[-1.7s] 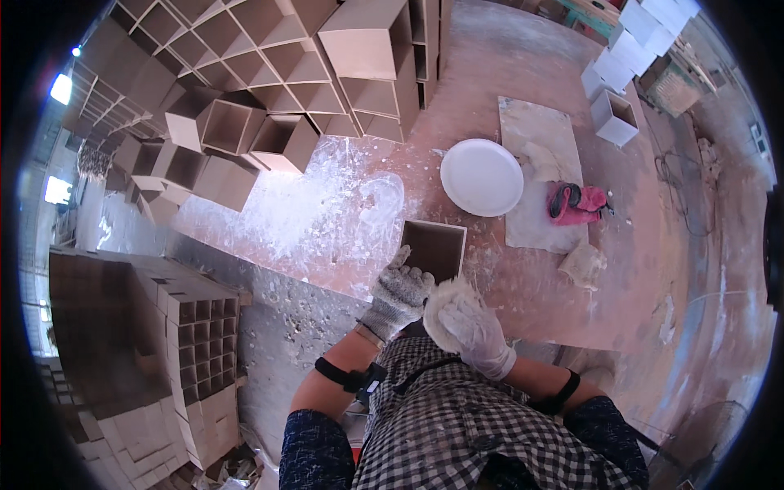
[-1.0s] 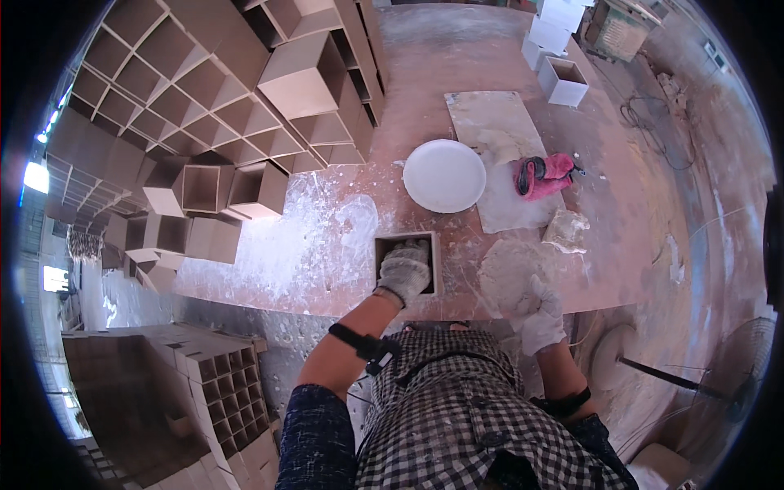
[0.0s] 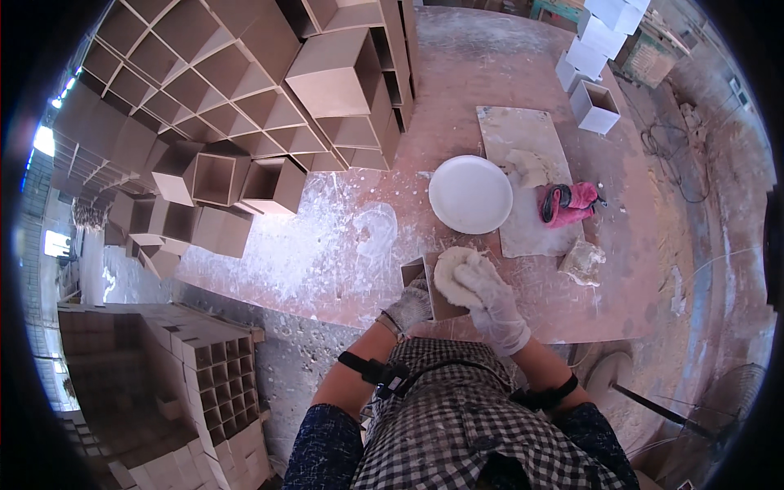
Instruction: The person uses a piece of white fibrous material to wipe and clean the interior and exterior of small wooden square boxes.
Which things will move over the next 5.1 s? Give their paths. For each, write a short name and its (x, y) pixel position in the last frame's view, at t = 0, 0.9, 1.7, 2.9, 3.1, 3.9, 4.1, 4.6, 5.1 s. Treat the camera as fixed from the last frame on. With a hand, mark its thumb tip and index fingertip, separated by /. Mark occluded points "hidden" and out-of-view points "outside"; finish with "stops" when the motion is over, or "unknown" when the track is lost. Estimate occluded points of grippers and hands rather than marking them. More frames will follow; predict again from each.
round white fibrous pad: (459, 277) (467, 299) (511, 219) (480, 294) (474, 252) (483, 261) (465, 294) (452, 326) (448, 286)
right hand: (471, 290)/(462, 269) (472, 307)/(470, 287) (503, 220)/(500, 220) (478, 297)/(469, 286) (466, 261)/(468, 248) (479, 260)/(482, 258) (452, 294)/(456, 290) (441, 329)/(443, 320) (440, 295)/(440, 289)

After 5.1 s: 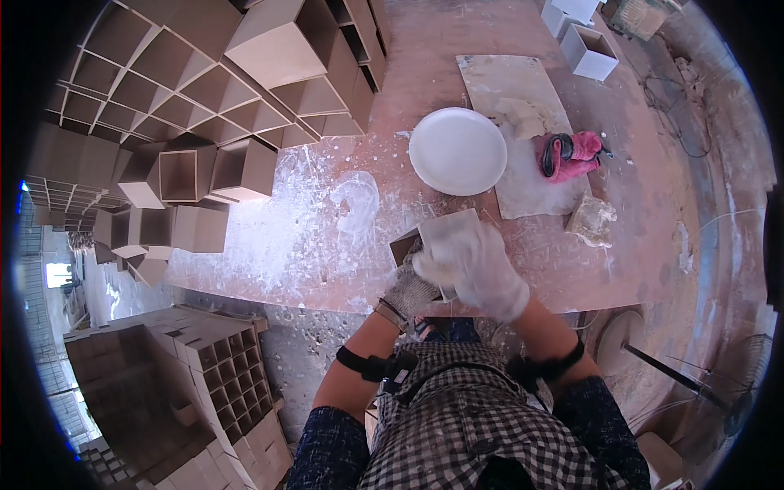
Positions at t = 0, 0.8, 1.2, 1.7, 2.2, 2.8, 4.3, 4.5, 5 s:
small square wooden box: (441, 252) (426, 255) (421, 257) (424, 247) (434, 264) (444, 267) (450, 266) (447, 267) (450, 260)
round white fibrous pad: (437, 262) (438, 229) (463, 287) (442, 340) (439, 245) (465, 277) (444, 326) (473, 306) (459, 350)
left hand: (445, 272)/(452, 253) (424, 278)/(427, 249) (425, 277)/(429, 250) (427, 273)/(428, 245) (425, 240)/(438, 232) (442, 273)/(445, 252) (451, 279)/(455, 257) (450, 273)/(447, 248) (448, 269)/(444, 244)
right hand: (429, 273)/(428, 267) (422, 245)/(422, 240) (453, 299)/(453, 294) (436, 340)/(438, 330) (441, 252)/(438, 237) (449, 286)/(456, 280) (437, 324)/(436, 320) (462, 311)/(458, 310) (449, 342)/(454, 335)

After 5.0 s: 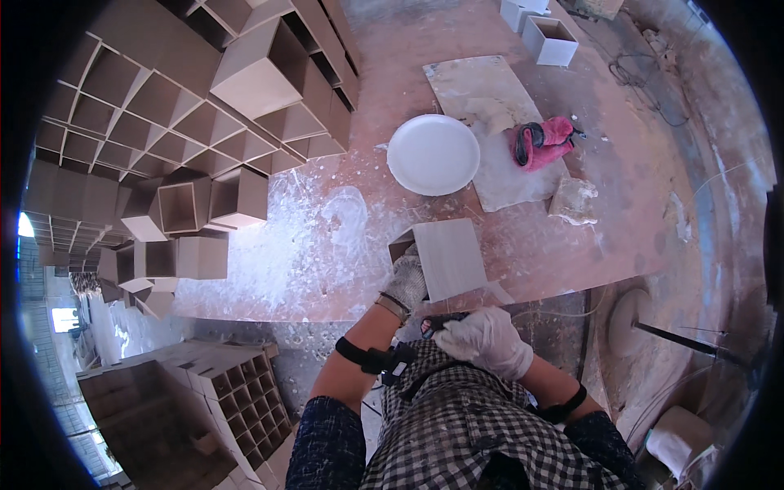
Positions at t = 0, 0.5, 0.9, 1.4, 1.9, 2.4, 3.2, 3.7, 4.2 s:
small square wooden box: (441, 260) (427, 257) (430, 261) (435, 258) (432, 263) (435, 260) (430, 263) (426, 263) (427, 285)
round white fibrous pad: (457, 341) (437, 235) (447, 239) (464, 216) (428, 239) (429, 271) (466, 322) (423, 239) (454, 285)
left hand: (439, 269)/(433, 246) (418, 248)/(422, 235) (434, 256)/(430, 241) (435, 261)/(430, 242) (435, 269)/(430, 247) (443, 266)/(437, 244) (428, 265)/(422, 247) (426, 262)/(423, 244) (439, 263)/(453, 250)
right hand: (446, 334)/(450, 327) (437, 246)/(429, 234) (435, 249)/(444, 249) (454, 228)/(461, 230) (424, 252)/(426, 247) (420, 277)/(428, 274) (455, 321)/(457, 320) (419, 254)/(420, 245) (445, 289)/(454, 277)

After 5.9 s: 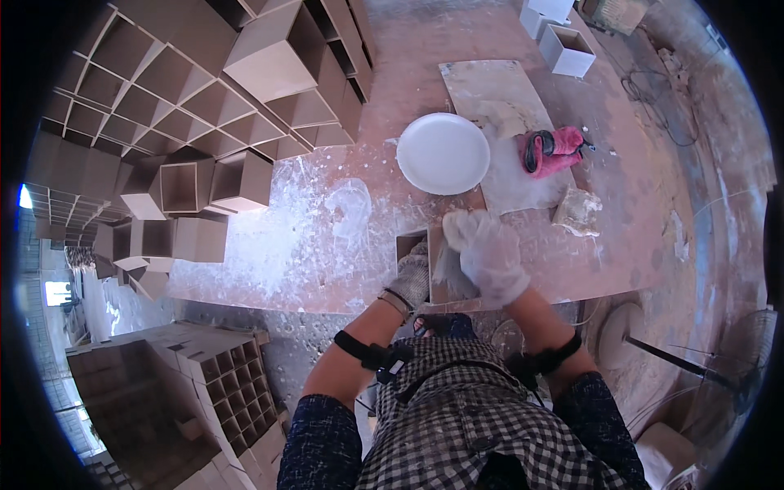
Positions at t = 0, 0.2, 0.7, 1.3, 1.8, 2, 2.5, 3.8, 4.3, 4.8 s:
small square wooden box: (443, 265) (447, 265) (448, 265) (446, 268) (439, 270) (439, 267) (440, 259) (434, 283) (455, 272) (452, 267)
round white fibrous pad: (463, 229) (455, 310) (457, 300) (465, 229) (468, 225) (508, 211) (450, 310) (507, 166) stops
folded stained beige rag: (577, 212) (577, 212) (577, 212) (577, 212) (577, 212) (577, 212) (577, 212) (573, 212) (478, 227) (516, 306)
right hand: (458, 243)/(456, 235) (450, 303)/(450, 298) (448, 307)/(446, 302) (457, 229)/(457, 227) (464, 232)/(453, 219) (491, 206)/(492, 197) (441, 312)/(440, 304) (569, 232)/(563, 194) (486, 250)/(466, 208) (515, 318)/(502, 284)

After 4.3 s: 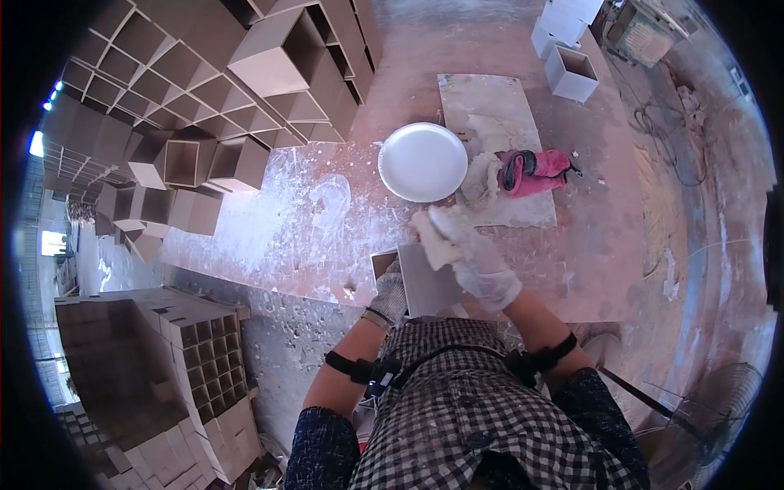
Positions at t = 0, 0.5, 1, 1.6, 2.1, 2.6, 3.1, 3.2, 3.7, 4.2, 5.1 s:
small square wooden box: (421, 277) (421, 271) (420, 267) (422, 275) (431, 263) (432, 265) (429, 265) (429, 265) (427, 265) (437, 262) (434, 263)
folded stained beige rag: (439, 236) (458, 318) (462, 336) (459, 315) (455, 311) (431, 306) (464, 282) (475, 316) (460, 289) (439, 244) (471, 345)
left hand: (410, 264)/(419, 255) (419, 269)/(419, 253) (416, 276)/(417, 261) (432, 279)/(440, 263) (428, 264)/(431, 248) (432, 269)/(440, 253) unknown
right hand: (446, 259)/(432, 217) (462, 328)/(448, 293) (466, 341)/(448, 310) (460, 321)/(456, 288) (454, 322)/(436, 291) (437, 317)/(415, 283) (472, 290)/(458, 261) (479, 326)/(465, 299) (470, 295)/(457, 265) (445, 270)/(434, 233) (474, 344)/(466, 316)

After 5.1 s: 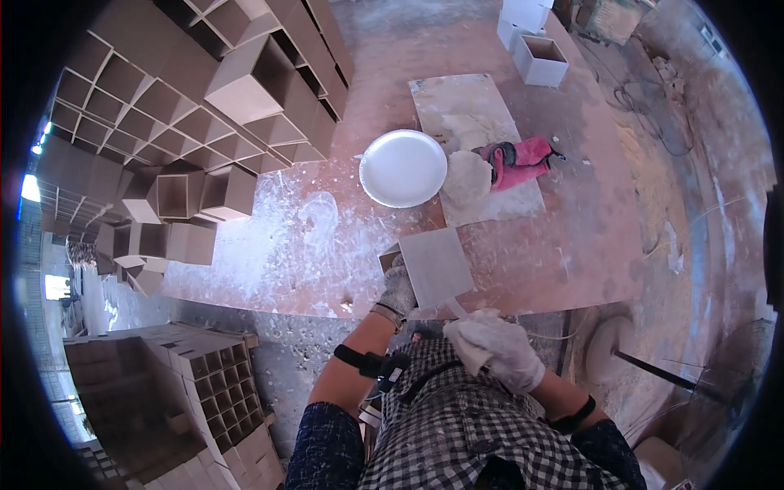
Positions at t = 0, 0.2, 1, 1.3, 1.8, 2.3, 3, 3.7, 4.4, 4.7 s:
small square wooden box: (432, 267) (428, 268) (424, 263) (423, 271) (425, 270) (426, 269) (424, 268) (424, 268) (419, 284) (426, 283)
folded stained beige rag: (472, 341) (473, 244) (441, 239) (463, 325) (439, 324) (421, 311) (462, 336) (473, 340) (458, 322) (425, 250)
left hand: (424, 270)/(421, 256) (423, 267)/(420, 254) (416, 251)/(423, 238) (405, 246)/(427, 246) unknown
right hand: (477, 341)/(464, 312) (487, 267)/(474, 230) (450, 260)/(434, 226) (470, 340)/(453, 317) (446, 337)/(422, 312) (428, 324)/(412, 296) (471, 349)/(463, 330) (477, 359)/(468, 337) (464, 328)/(450, 304) (431, 278)/(415, 244)

